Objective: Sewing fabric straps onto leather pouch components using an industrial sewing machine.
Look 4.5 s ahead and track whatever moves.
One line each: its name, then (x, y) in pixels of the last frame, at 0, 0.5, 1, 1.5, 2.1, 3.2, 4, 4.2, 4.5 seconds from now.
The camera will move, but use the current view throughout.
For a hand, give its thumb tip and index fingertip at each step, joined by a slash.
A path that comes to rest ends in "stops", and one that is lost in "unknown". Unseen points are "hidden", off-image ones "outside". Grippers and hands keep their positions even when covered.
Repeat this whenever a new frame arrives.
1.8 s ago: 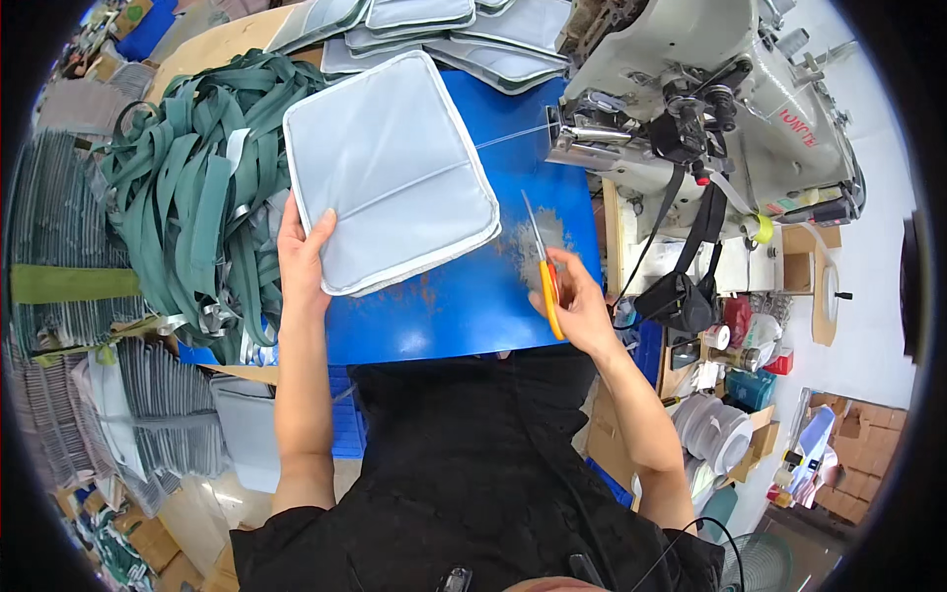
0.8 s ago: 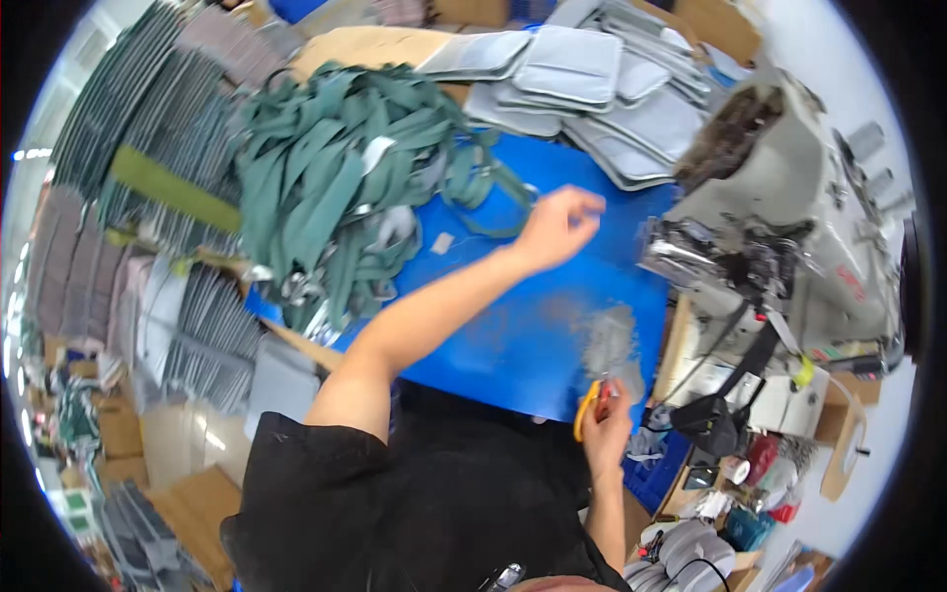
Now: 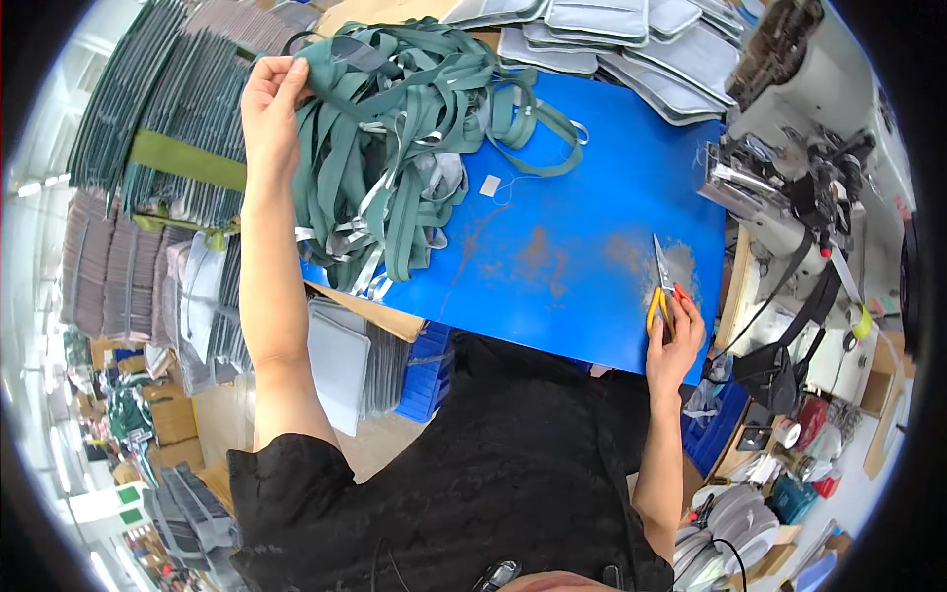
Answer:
green fabric strap loop with gray tab: (533, 130) (533, 130) (533, 130) (533, 130) (549, 150) (522, 144) (550, 154) (548, 157) (558, 240)
green fabric strap with pale lining: (333, 71) (419, 100) (482, 106) (525, 105) hidden hidden hidden hidden hidden
left hand: (301, 72)/(299, 73) (401, 131)/(396, 109) (458, 126)/(456, 80) (512, 129)/(524, 126) (497, 90)/(499, 75) (447, 85)/(453, 75) (557, 185)/(550, 151) (554, 188)/(554, 176) (563, 257)/(566, 238)
right hand: (662, 321)/(676, 302) (661, 320)/(672, 301) (661, 324)/(673, 306) (658, 324)/(668, 307) (657, 323)/(666, 308) (659, 323)/(668, 308) (658, 324)/(667, 309) (658, 325)/(667, 309) (643, 320)/(655, 297)

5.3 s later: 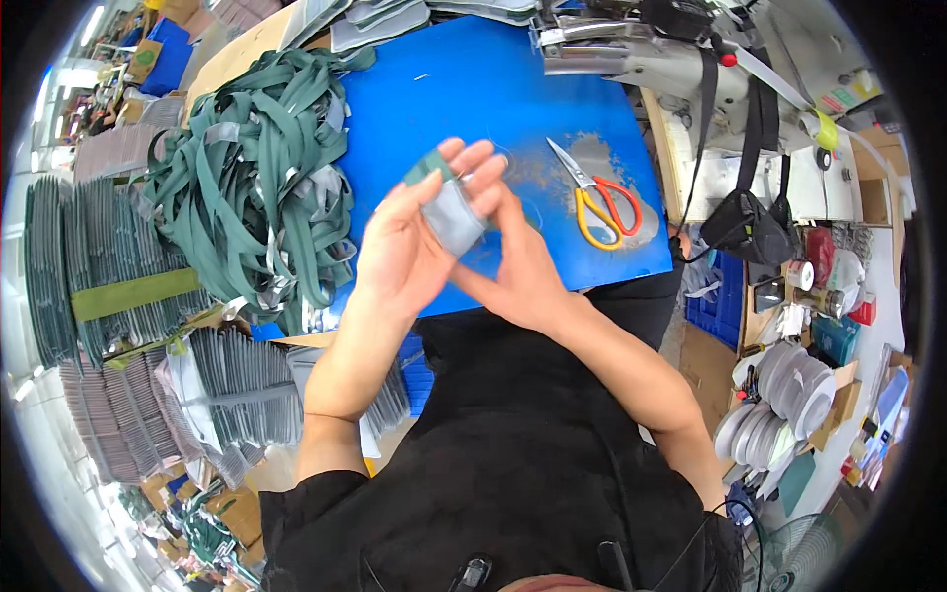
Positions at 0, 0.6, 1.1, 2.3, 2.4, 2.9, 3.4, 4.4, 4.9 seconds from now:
green fabric strap loop with gray tab: (451, 207) (506, 207) (476, 217) (490, 219) (488, 221) (474, 216) (505, 122) (482, 165) (476, 179)
gray and green pouch panel with mesh pocket: hidden hidden hidden hidden hidden (20, 295) (464, 177) (498, 250) (483, 256)
left hand: (410, 161)/(438, 134) (444, 151)/(449, 137) (465, 301)/(454, 281) (191, 91)/(170, 71) (115, 141)/(100, 123) (34, 314)/(28, 306) (516, 272)/(529, 234) (421, 156)/(402, 150) (413, 154)/(390, 151)
right hand: (468, 260)/(488, 174) (544, 197)/(520, 182) (506, 290)/(492, 250) (548, 254)/(542, 217) (544, 250)/(541, 208) (513, 226)/(505, 184) (495, 197)/(480, 186) (537, 223)/(540, 214) (528, 235)/(535, 235)

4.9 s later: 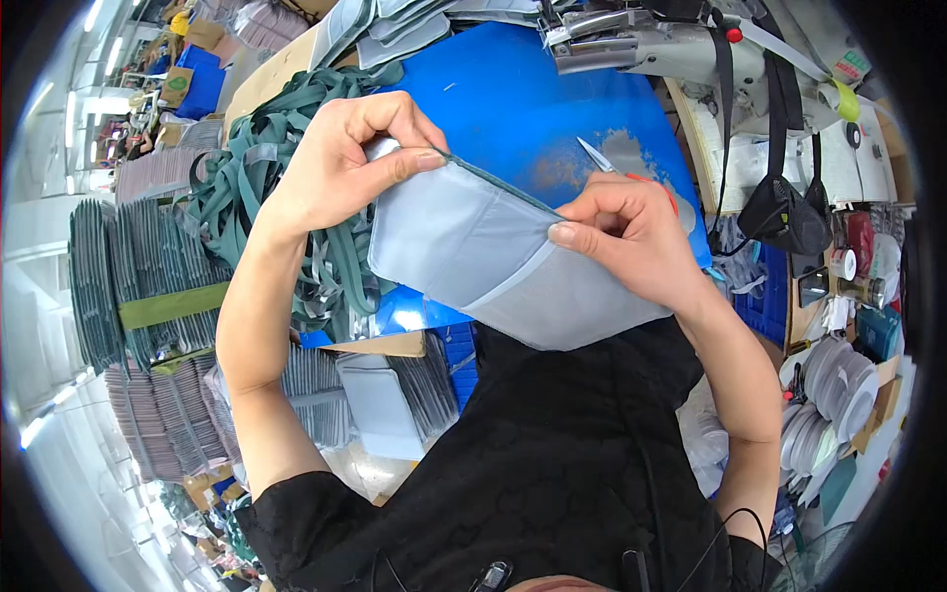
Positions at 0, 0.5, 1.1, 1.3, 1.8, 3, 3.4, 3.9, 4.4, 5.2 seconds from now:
green fabric strap loop with gray tab: (500, 184) (520, 134) hidden hidden hidden (578, 176) (564, 112) (565, 104) (567, 86) (570, 129)
gray and green pouch panel with mesh pocket: (511, 259) (502, 224) (503, 162) (504, 160) (501, 138) (478, 54) (453, 13) (425, 45) (542, 119) (482, 50)
left hand: (436, 164)/(414, 163) (467, 92)/(444, 92) (484, 14)/outside (478, 19)/outside (479, 5)/outside (448, 125)/(537, 91) (437, 68)/(517, 47) (510, 94)/(528, 55) (570, 188)/(570, 105) (447, 89)/(524, 63)
right hand: (555, 236)/(563, 235) (552, 196)/(556, 205) (562, 95)/(555, 109) (564, 86)/(554, 101) (564, 60)/(553, 68) (568, 103)/(553, 79) (560, 78)/(550, 71) (559, 79)/(552, 68) (566, 103)/(556, 79) (561, 88)/(551, 67)

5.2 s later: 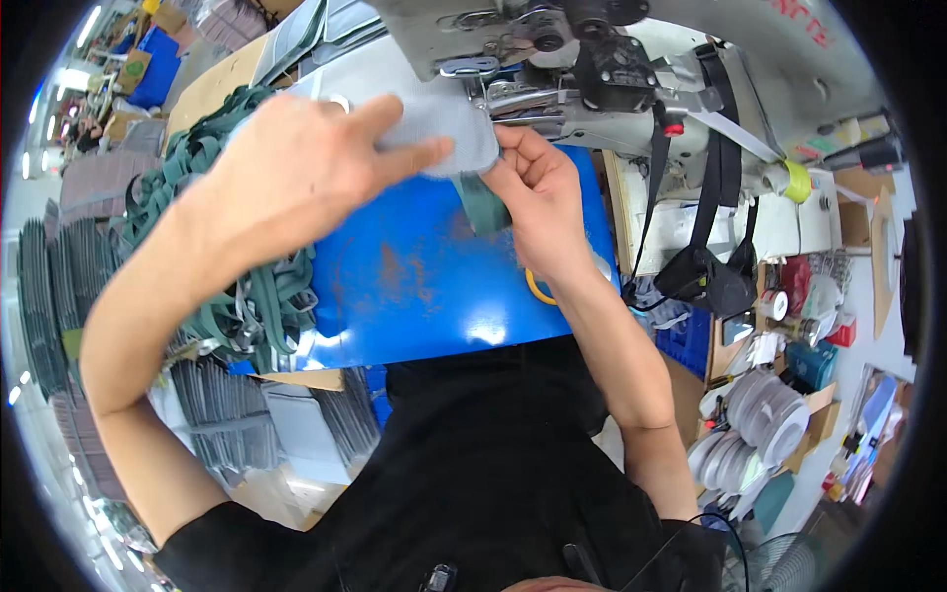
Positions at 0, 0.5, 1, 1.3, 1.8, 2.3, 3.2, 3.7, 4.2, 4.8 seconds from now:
green fabric strap loop with gray tab: (482, 203) (471, 186) (496, 251) (491, 200) (509, 298) (458, 272) (497, 246) (488, 224) (434, 184) (500, 192)
gray and green pouch panel with mesh pocket: (400, 118) (342, 103) (449, 301) (458, 232) (406, 215) (412, 146) (383, 132) (447, 180) (403, 192) (405, 201)
left hand: (357, 166)/(439, 140) (382, 156)/(450, 122) (474, 170)/(468, 136) (479, 324)/(482, 252) (374, 337)/(460, 304) (353, 215)/(451, 188) (452, 182)/(451, 151) (466, 276)/(470, 183) (379, 260)/(384, 195) (444, 289)/(499, 255)
right hand: (478, 160)/(472, 134) (476, 154)/(472, 136) (475, 158)/(470, 135) (485, 209)/(476, 175) (508, 295)/(501, 254) (489, 215)/(479, 174) (483, 150)/(476, 133) (505, 269)/(500, 226) (463, 239)/(495, 229) (498, 238)/(502, 194)

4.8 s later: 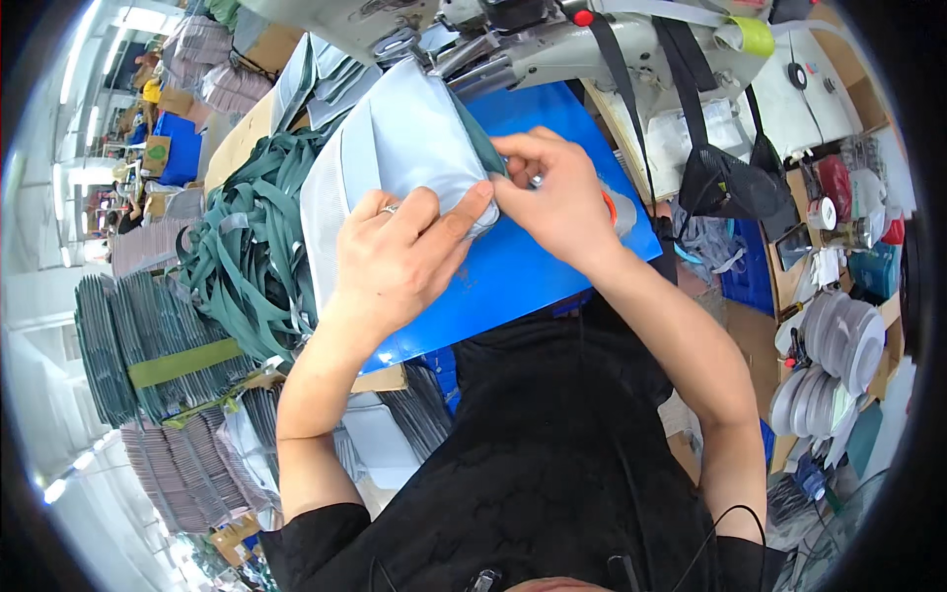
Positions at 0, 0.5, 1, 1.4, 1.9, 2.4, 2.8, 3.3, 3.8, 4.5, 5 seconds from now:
green fabric strap loop with gray tab: (481, 144) (496, 194) (455, 144) (433, 129) (437, 137) (447, 109) (449, 98) (454, 106) (552, 291) hidden hidden
gray and green pouch panel with mesh pocket: (397, 170) (396, 163) (403, 107) (410, 103) (380, 124) (380, 167) (401, 180) (471, 180) (454, 202) (444, 182) (416, 195)
left hand: (453, 241)/(485, 191) (448, 230)/(487, 178) (417, 146)/(450, 105) (390, 149)/(408, 86) (371, 132)/(416, 96) (397, 138)/(418, 91) (424, 133)/(424, 99) (442, 116)/(434, 104) (437, 167)/(453, 127) (367, 201)/(346, 179) (332, 202)/(317, 170)
right hand: (491, 183)/(485, 146) (497, 206)/(483, 189) (452, 129)/(443, 119) (441, 104)/(440, 101) (445, 122)/(448, 114) (447, 106)/(449, 106) (448, 105)/(447, 106) (460, 123)/(455, 106) (461, 147)/(450, 117) (473, 88)/(462, 94) (578, 43)/(546, 63)

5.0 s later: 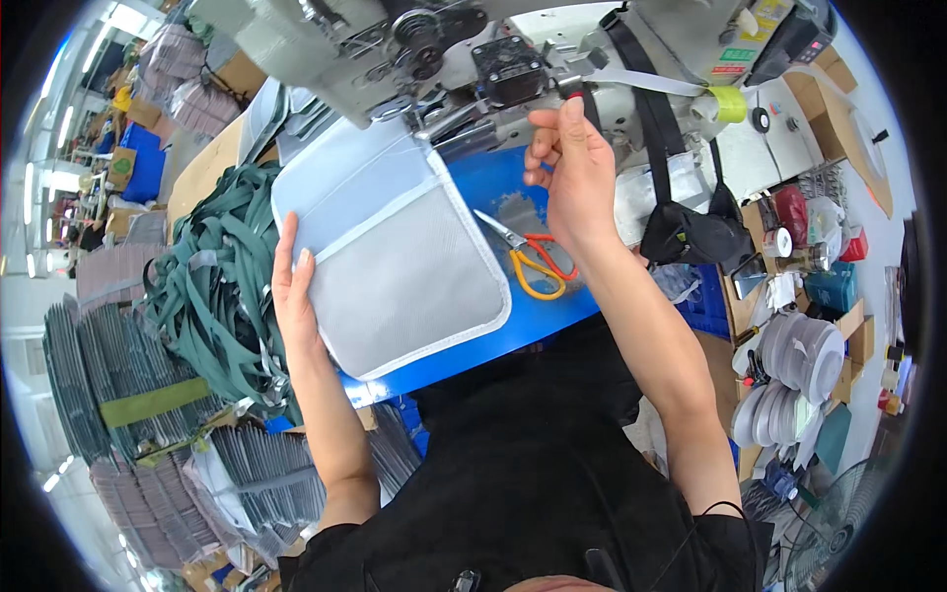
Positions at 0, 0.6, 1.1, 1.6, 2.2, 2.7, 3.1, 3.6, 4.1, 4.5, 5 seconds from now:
scissors with yellow and red handles: (525, 250) (525, 250) (525, 250) (525, 250) (498, 255) (505, 271) (472, 254) (542, 295) (542, 295) (542, 295) (532, 275)
green fabric strap loop with gray tab: hidden hidden hidden hidden hidden hidden hidden (309, 219) (354, 249) (385, 269) (418, 290)
gray and green pouch panel with mesh pocket: (391, 247) (374, 237) (350, 188) (357, 180) (319, 244) (309, 246) (306, 256) (393, 301) (391, 320) (393, 321) (425, 340)
left hand: (309, 253)/(293, 216) (290, 232)/(274, 196) (270, 174)/(257, 145) (282, 190)/(288, 174) (301, 296)/(278, 283) (298, 303)/(271, 290) (293, 314)/(266, 296) (350, 358)/(331, 317) (330, 361)/(306, 316) (327, 368)/(299, 318) (431, 395)/(424, 347)
right hand: (562, 112)/(528, 128) (467, 218)/(443, 208) (585, 124)/(582, 94) unknown

